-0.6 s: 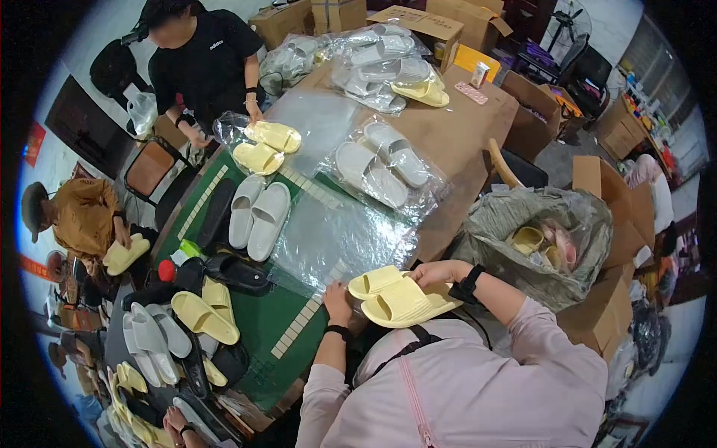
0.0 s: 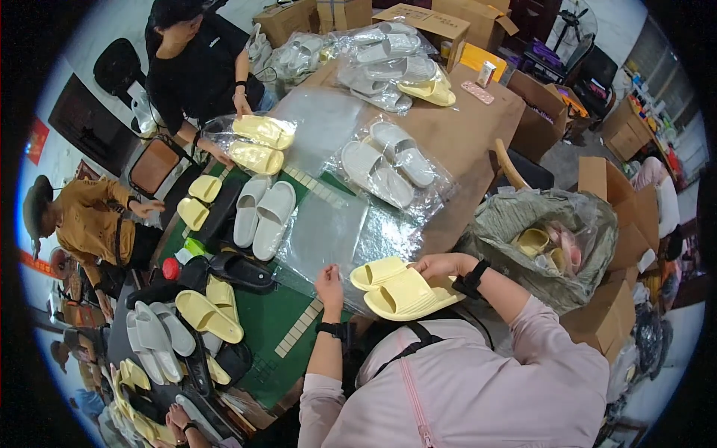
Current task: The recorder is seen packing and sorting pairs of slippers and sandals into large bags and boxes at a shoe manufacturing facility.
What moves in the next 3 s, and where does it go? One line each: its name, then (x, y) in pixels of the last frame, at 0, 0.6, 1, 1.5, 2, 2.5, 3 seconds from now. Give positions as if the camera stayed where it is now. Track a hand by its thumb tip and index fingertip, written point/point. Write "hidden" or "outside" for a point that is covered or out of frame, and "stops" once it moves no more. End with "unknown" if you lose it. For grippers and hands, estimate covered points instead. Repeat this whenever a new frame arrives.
pair of yellow slippers: (403, 289) (403, 290) (403, 296) (397, 273) (388, 257) (348, 248) (351, 255)
clear plastic bag: (327, 243) (329, 248) (331, 249) (327, 242) (328, 245) (333, 254) (343, 254)
left hand: (334, 267)/(335, 267) (352, 275)/(349, 272) (354, 295)/(353, 284) (349, 280)/(345, 266) (364, 276)/(365, 263) (337, 289)/(311, 278) (381, 320)/(388, 308)
right hand: (416, 285)/(407, 287) (420, 284)/(410, 288) (419, 291)/(408, 295) (402, 272)/(391, 272) (393, 268)/(388, 264) (366, 264)/(363, 258) (344, 260)/(339, 248)

